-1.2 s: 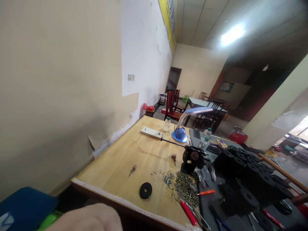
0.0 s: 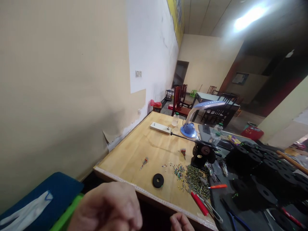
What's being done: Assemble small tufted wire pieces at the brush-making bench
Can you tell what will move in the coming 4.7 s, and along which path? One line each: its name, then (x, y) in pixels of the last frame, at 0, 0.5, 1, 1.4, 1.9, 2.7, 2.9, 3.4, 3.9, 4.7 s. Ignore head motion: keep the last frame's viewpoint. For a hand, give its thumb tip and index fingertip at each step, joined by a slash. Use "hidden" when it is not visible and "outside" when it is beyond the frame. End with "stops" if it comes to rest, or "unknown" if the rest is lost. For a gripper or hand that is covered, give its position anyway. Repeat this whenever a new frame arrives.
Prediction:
orange tufted wire bundle: (145, 162) (145, 162) (145, 162) (145, 162) (145, 162) (145, 162) (145, 162) (146, 160) (146, 160) (158, 200)

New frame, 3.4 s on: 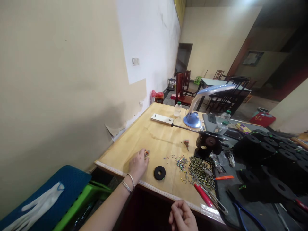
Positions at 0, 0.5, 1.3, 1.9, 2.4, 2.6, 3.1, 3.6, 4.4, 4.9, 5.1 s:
orange tufted wire bundle: (146, 153) (146, 153) (159, 193) (159, 197) (152, 201) (148, 201) (146, 203) (148, 203) (151, 206) (149, 205) (147, 206)
left hand: (147, 157)/(147, 153) (146, 156)/(149, 153) (163, 198)/(160, 199) (164, 202)/(162, 204) (163, 205)/(159, 208) (158, 204)/(155, 208) (155, 207)/(152, 209) (157, 210)/(153, 212) (159, 211)/(157, 216) (159, 210)/(158, 215) (156, 212)/(155, 216)
right hand: (173, 203)/(173, 210) (175, 202)/(174, 209) (165, 195)/(164, 200) (164, 197)/(164, 205) (163, 199)/(163, 208) (163, 203)/(164, 214) (157, 210)/(160, 221) (156, 209)/(159, 221) (162, 203)/(163, 213) stops

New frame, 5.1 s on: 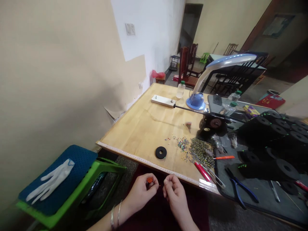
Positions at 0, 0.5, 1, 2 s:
orange tufted wire bundle: (150, 181) (150, 175) (139, 149) (140, 146)
left hand: (158, 186)/(157, 189) (157, 179)/(157, 178) (144, 150)/(142, 151) (170, 175)/(166, 179)
right hand: (165, 178)/(165, 185) (158, 187)/(161, 194) (170, 179)/(171, 186) (175, 180)/(176, 168)

